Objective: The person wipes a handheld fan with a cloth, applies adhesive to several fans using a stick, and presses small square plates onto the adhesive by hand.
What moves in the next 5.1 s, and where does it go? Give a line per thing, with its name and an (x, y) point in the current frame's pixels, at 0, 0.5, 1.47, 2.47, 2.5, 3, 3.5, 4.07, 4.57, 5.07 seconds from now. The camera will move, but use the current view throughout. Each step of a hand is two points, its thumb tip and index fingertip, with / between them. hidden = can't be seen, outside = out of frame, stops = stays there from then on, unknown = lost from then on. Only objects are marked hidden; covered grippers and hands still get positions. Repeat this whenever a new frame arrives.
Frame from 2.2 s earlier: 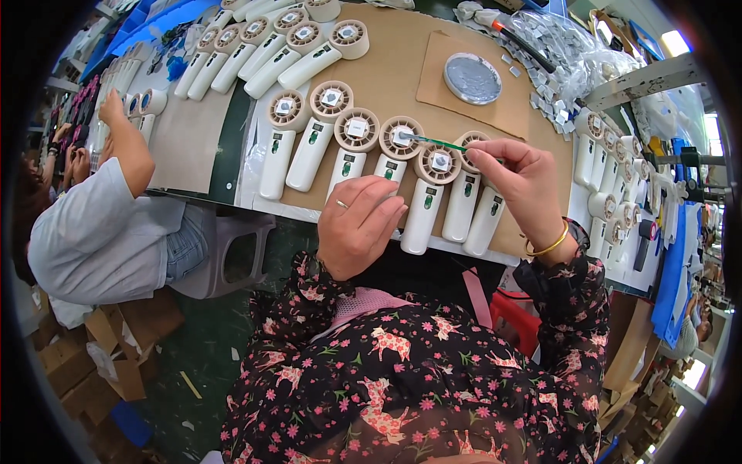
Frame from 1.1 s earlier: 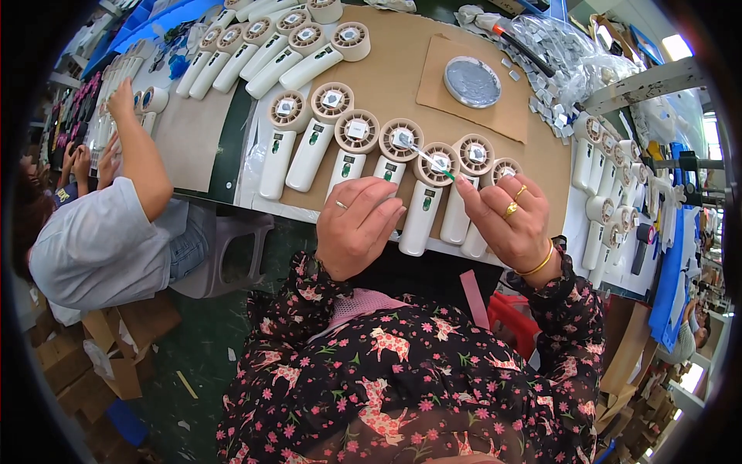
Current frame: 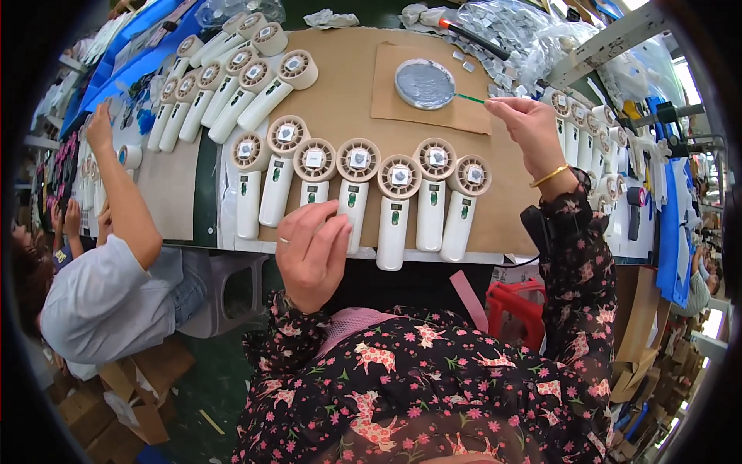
green applicator stick: (466, 97) (452, 102) (462, 90) (472, 80) (473, 78) (394, 118) (354, 151) (341, 169) (344, 174) (347, 171)
left hand: (346, 225)/(342, 215) (325, 221)/(322, 211) (327, 217)/(324, 209) stops
right hand: (488, 100)/(487, 99) (471, 104)/(469, 110) (482, 95)/(481, 100) (497, 90)/(495, 96) (499, 88)/(497, 93) (443, 119)/(431, 121) (388, 151)/(388, 150) (396, 191)/(370, 173) (404, 211)/(371, 188) (398, 199)/(372, 183)

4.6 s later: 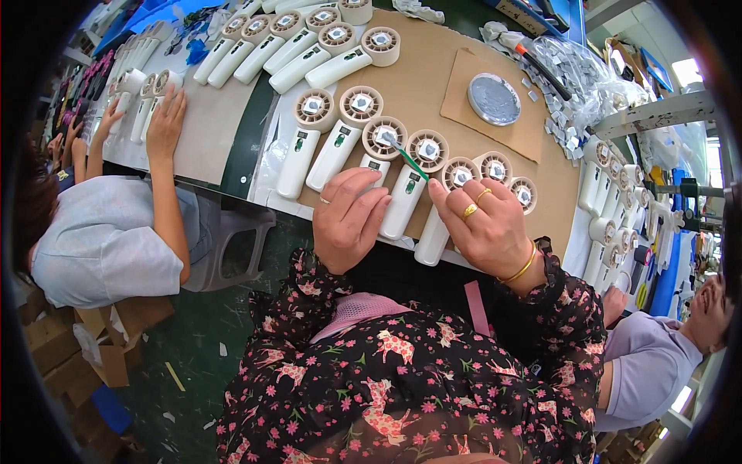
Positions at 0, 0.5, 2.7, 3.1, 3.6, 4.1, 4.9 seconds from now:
green applicator stick: (409, 160) (415, 159) (506, 122) stops
white handheld fan: (412, 183) (412, 183) (437, 269) (434, 271) (434, 266) (429, 273) (379, 193)
right hand: (454, 211)/(434, 181) (452, 199)/(439, 177) (468, 269)/(478, 220) (464, 268)/(469, 228) (460, 265)/(468, 225) (452, 267)/(459, 228) (490, 235)/(491, 213)

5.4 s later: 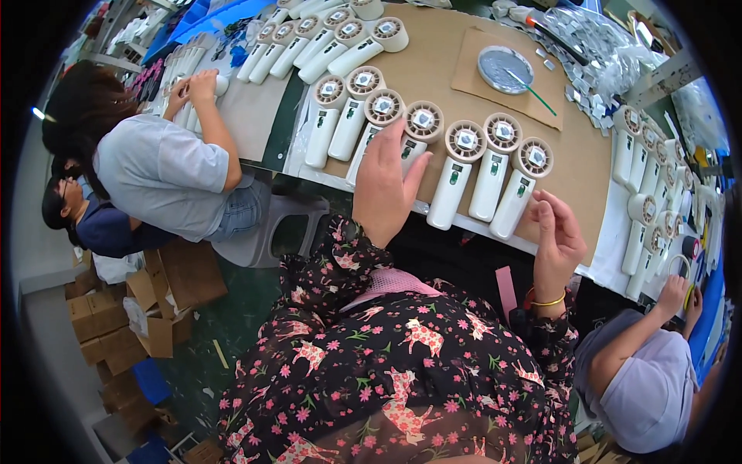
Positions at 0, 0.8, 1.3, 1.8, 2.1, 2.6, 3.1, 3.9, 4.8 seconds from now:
white handheld fan: (323, 118) (326, 111) (254, 122) (254, 103) (251, 95) stops
white handheld fan: (354, 109) (356, 112) (278, 117) (275, 99) (272, 92) stops
white handheld fan: (371, 136) (371, 136) (371, 136) (371, 136) (371, 136) (371, 136) (371, 136) (371, 136) (281, 105)
white handheld fan: (413, 148) (413, 151) (413, 151) (413, 151) (413, 151) (413, 151) (413, 151) (413, 151) (309, 101)
left hand: (418, 156)/(400, 118) (360, 131)/(339, 116) (284, 129)/(267, 129) (279, 109)/(264, 112) (277, 100)/(262, 100) (352, 70)/(318, 45) (359, 50)/(320, 32) (369, 103)/(336, 79) (311, 113)/(288, 103)
right hand: (543, 207)/(540, 191) (564, 207)/(559, 196) stops

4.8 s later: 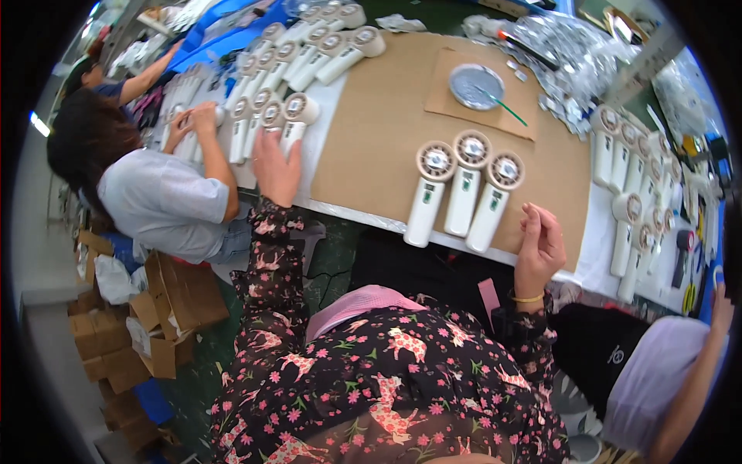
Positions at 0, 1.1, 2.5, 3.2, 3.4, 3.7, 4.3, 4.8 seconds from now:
white handheld fan: (429, 194) (427, 163) (301, 150) (301, 150) (301, 150) hidden hidden hidden
white handheld fan: (466, 182) (454, 179) (327, 148) stops
white handheld fan: (495, 201) (495, 201) (490, 200) (367, 156) (395, 140) (405, 66) (362, 56) hidden
left hand: (295, 141)/(274, 133) (453, 196)/(442, 161) (493, 222)/(473, 155) (378, 173)/(356, 146) (396, 153)/(377, 124) (403, 76)/(393, 49) (374, 74)/(364, 63) (361, 74)/(350, 71)
right hand: (534, 214)/(530, 206) (527, 216)/(522, 209) (532, 217)/(526, 210) (533, 215)/(528, 210) (529, 215)/(525, 209) (527, 214)/(524, 210) (524, 217)/(519, 212) (513, 214)/(512, 213)

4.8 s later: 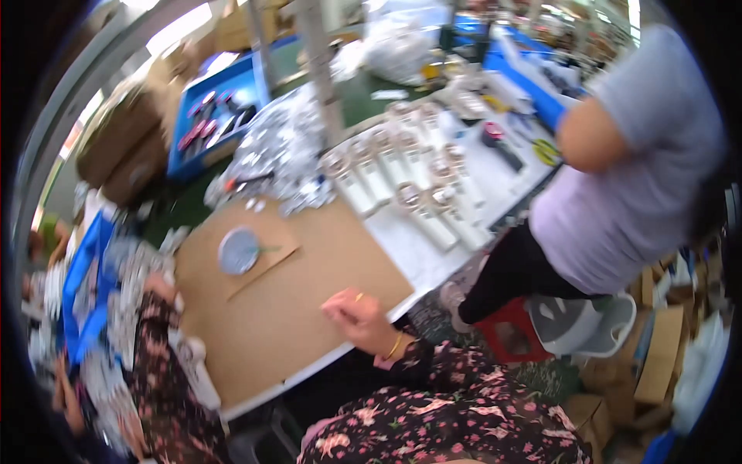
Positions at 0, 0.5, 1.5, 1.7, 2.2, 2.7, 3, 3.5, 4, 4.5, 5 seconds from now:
white wiping cloth: (174, 240) (174, 240) (175, 214) (199, 199) (370, 314) (370, 311) (350, 323) (370, 340) (367, 322) (177, 214) (175, 223)
left hand: (183, 286)/(176, 290) (181, 239)/(173, 250) (161, 216)/(157, 220) (187, 226)/(181, 232) (367, 343)/(360, 337) (370, 324)/(367, 311) (351, 327)/(353, 321) (374, 344)/(383, 334) (345, 325)/(339, 319) (171, 209)/(159, 193) (287, 307)/(286, 297)
right hand: (332, 306)/(330, 306) (341, 299)/(337, 301) (341, 310)/(338, 306) (330, 317)/(326, 309) (374, 331)/(372, 314) (385, 333)/(373, 320) (380, 349)/(362, 341) (376, 349)/(363, 346) (364, 352)/(351, 350) (389, 289)/(379, 292) (410, 279)/(400, 270)

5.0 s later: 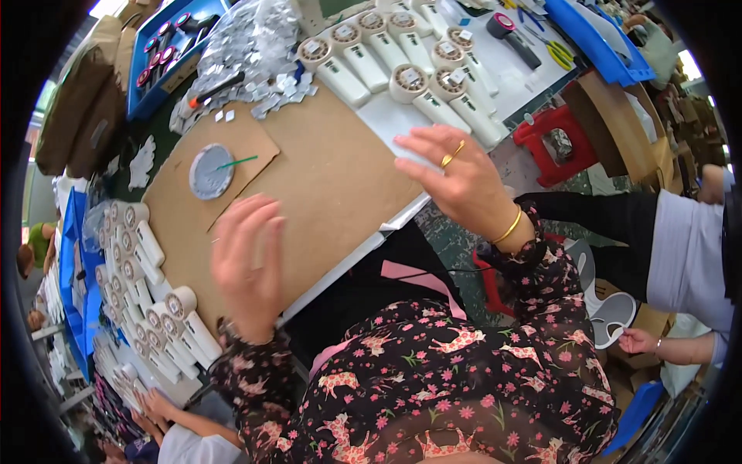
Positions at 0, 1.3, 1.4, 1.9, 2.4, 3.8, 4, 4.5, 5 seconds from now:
white handheld fan: (429, 102) (429, 102) (429, 102) (429, 102) (427, 100) (284, 258) (272, 264) (281, 270) (275, 286)
white handheld fan: (467, 107) (467, 107) (467, 107) (467, 107) (467, 107) (461, 104) (455, 102) (360, 196) (302, 262)
left hand: (276, 220)/(272, 208) (384, 273)/(391, 259) (383, 274)/(390, 254) (362, 258)/(352, 253) (302, 257)/(305, 265) (268, 251)/(231, 230) (256, 255)/(223, 232) (266, 263)/(235, 233) (268, 274)/(230, 243)
right hand: (423, 172)/(412, 161) (398, 288)/(388, 283) (394, 284)/(385, 280) (397, 228)/(395, 219) (428, 123)/(444, 106) (453, 118)/(468, 104) (448, 116)/(463, 105) (366, 211)/(367, 179) (309, 274)/(309, 237)

